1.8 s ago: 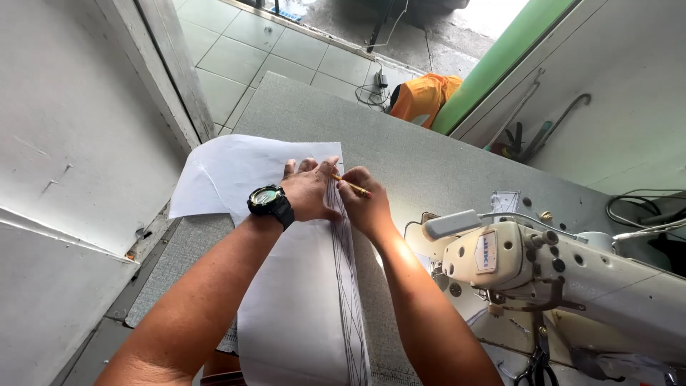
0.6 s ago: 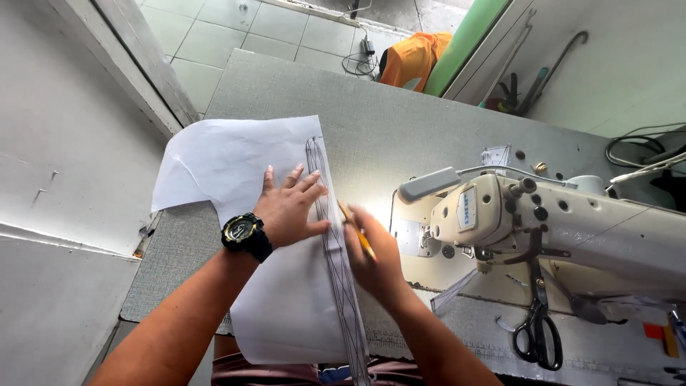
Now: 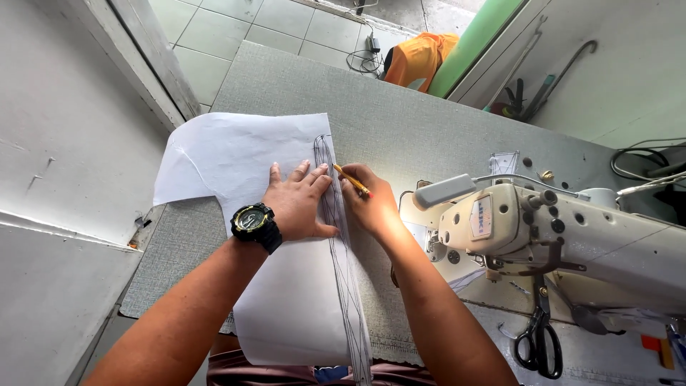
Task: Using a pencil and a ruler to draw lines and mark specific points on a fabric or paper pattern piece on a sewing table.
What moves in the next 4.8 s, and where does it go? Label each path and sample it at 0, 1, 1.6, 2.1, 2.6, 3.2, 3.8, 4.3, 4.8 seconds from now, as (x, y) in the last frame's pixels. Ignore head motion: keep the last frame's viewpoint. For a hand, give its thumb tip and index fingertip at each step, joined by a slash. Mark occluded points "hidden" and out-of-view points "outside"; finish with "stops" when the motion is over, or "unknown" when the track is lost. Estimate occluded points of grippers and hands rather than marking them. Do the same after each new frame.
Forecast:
yellow pencil: (352, 180) (357, 331) (353, 288) (347, 161) (345, 154) (358, 214) (346, 189) (376, 244) (349, 289)
white fabric pattern piece: (287, 228) (287, 228) (292, 217) (292, 220) (292, 220) (292, 220) (292, 220) (292, 220) (293, 197)
narrow white template strip with black lines: (340, 249) (339, 242) (342, 224) (342, 222) (342, 222) (342, 222) (342, 222) (342, 222) (341, 197)
left hand: (338, 233)/(329, 185) (341, 228)/(332, 178) (347, 223)/(341, 179) (344, 226)/(336, 181) (344, 223)/(337, 179) (348, 222)/(340, 156) (340, 222)/(339, 154) (349, 238)/(339, 170) (340, 205)/(341, 155)
right hand: (346, 182)/(343, 171) (352, 338)/(343, 315) (338, 297)/(339, 274) (338, 161)/(333, 156) (336, 153)/(333, 155) (354, 216)/(355, 205) (338, 184)/(336, 172) (379, 262)/(369, 241) (349, 310)/(339, 287)

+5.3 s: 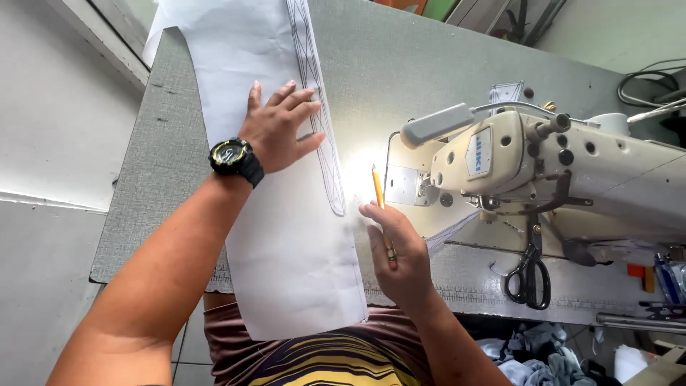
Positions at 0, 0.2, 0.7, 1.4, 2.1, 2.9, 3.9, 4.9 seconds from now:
yellow pencil: (384, 214) (379, 204) (383, 186) (391, 201) (392, 200) (393, 199) (393, 201) (350, 125)
narrow white template strip with black lines: (312, 91) (314, 86) (318, 96) (321, 113) (321, 118) (318, 114) (319, 121) (319, 121)
left hand: (320, 137)/(319, 108) (321, 133)/(321, 104) (323, 135)/(321, 101) (331, 150)/(320, 106) (330, 152)/(320, 109) (328, 153)/(318, 111) (350, 227)/(325, 147) (351, 227)/(324, 139)
right hand: (373, 229)/(364, 205) (364, 218)/(361, 197) (344, 216)/(371, 180) (351, 234)/(377, 196) (351, 237)/(378, 195) (351, 238)/(381, 196) (351, 238)/(381, 197) (346, 130)/(345, 111)

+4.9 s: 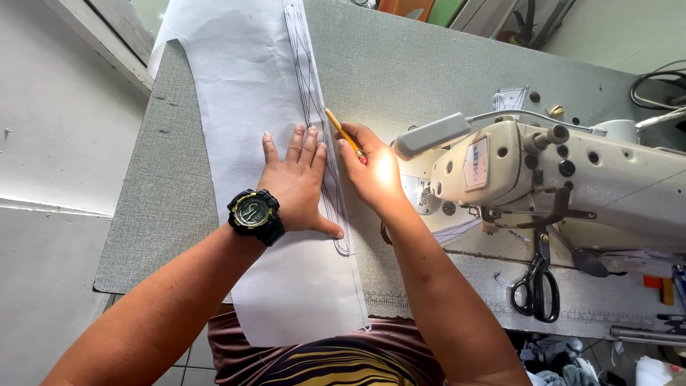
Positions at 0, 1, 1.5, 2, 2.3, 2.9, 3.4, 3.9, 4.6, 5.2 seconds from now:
yellow pencil: (345, 135) (360, 218) (371, 239) (372, 271) (366, 281) (385, 301) (356, 288) (353, 282) (363, 300) (345, 287)
left hand: (347, 238)/(320, 149) (344, 240)/(320, 149) (342, 241)/(320, 152) (343, 242)/(322, 157) (348, 248)/(322, 152) (346, 249)/(322, 153) (346, 254)/(337, 169) (347, 251)/(335, 177) (346, 250)/(334, 175) (350, 254)/(329, 165)
right hand: (341, 141)/(340, 121) (356, 224)/(350, 210) (364, 237)/(357, 233) (369, 264)/(354, 255) (361, 278)/(349, 271) (373, 300)/(366, 283) (346, 286)/(341, 276) (341, 278)/(337, 271) (347, 286)/(348, 282) (335, 271)/(336, 272)

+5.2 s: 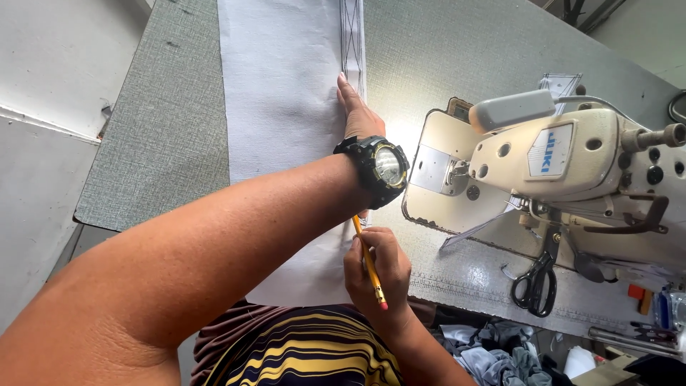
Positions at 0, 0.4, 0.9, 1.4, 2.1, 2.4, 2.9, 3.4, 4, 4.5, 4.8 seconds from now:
yellow pencil: (370, 261) (379, 274) (410, 250) (422, 231) (374, 126) (383, 139) (394, 191) (383, 206) (373, 199) (377, 218) (422, 278)
left hand: (367, 223)/(360, 123) (365, 223)/(364, 131) (364, 223)/(362, 106) (369, 151)/(362, 108) (365, 158)/(355, 81) (365, 182)/(350, 93) (359, 174)/(351, 96) (367, 166)/(360, 92) (366, 165)/(354, 93) (365, 166)/(357, 91) (363, 193)/(356, 92)
right hand: (360, 241)/(362, 242) (369, 251)/(370, 248) (400, 236)/(394, 218) (408, 219)/(413, 211) (366, 127)/(366, 112) (371, 132)/(369, 130) (389, 185)/(383, 183) (376, 199)/(370, 189) (366, 196)/(363, 181) (369, 212)/(361, 209) (411, 267)/(398, 256)

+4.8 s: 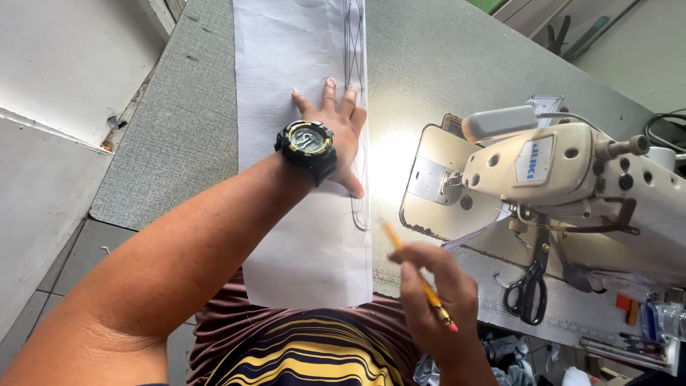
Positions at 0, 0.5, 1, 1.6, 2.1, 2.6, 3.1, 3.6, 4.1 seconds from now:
yellow pencil: (419, 277) (369, 249) (371, 248) (371, 249) (374, 241) (335, 81) (357, 77) hidden hidden
left hand: (363, 202)/(359, 108) (365, 145)/(356, 87) (367, 121)/(358, 46) (369, 107)/(361, 45) (370, 128)/(365, 70) (344, 58)/(334, 24) (366, 51)/(347, 15) (389, 53)/(359, 39) (368, 111)/(366, 26)
right hand: (409, 266)/(397, 256) (357, 248)/(360, 229) (361, 248)/(362, 229) (361, 249)/(362, 229) (355, 244)/(363, 217) (336, 73)/(346, 64) (359, 67)/(372, 21) (348, 182)/(358, 170) (441, 317)/(425, 309)

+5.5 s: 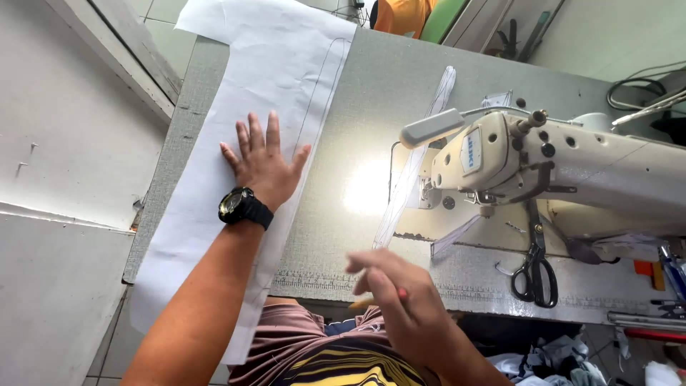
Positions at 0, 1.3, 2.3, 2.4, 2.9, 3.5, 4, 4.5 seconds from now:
yellow pencil: (377, 299) (337, 258) (343, 267) (345, 268) (345, 267) (326, 257) (352, 168) (321, 234)
white fabric pattern piece: (252, 150) (248, 217) (245, 221) (245, 221) (245, 221) (243, 196) (262, 183) (298, 151)
left hand: (307, 147)/(272, 113) (296, 235)/(267, 191) (304, 241)/(278, 192) (304, 241)/(278, 192) (304, 242)/(279, 191) (310, 172)/(292, 144) (209, 211)/(192, 185) (277, 178)/(266, 149)
right hand: (374, 272)/(346, 260) (319, 250)/(308, 239) (317, 253)/(316, 257) (319, 256)/(318, 263) (320, 255)/(318, 261) (304, 232)/(293, 211) (336, 157)/(344, 136) (295, 223)/(290, 210)

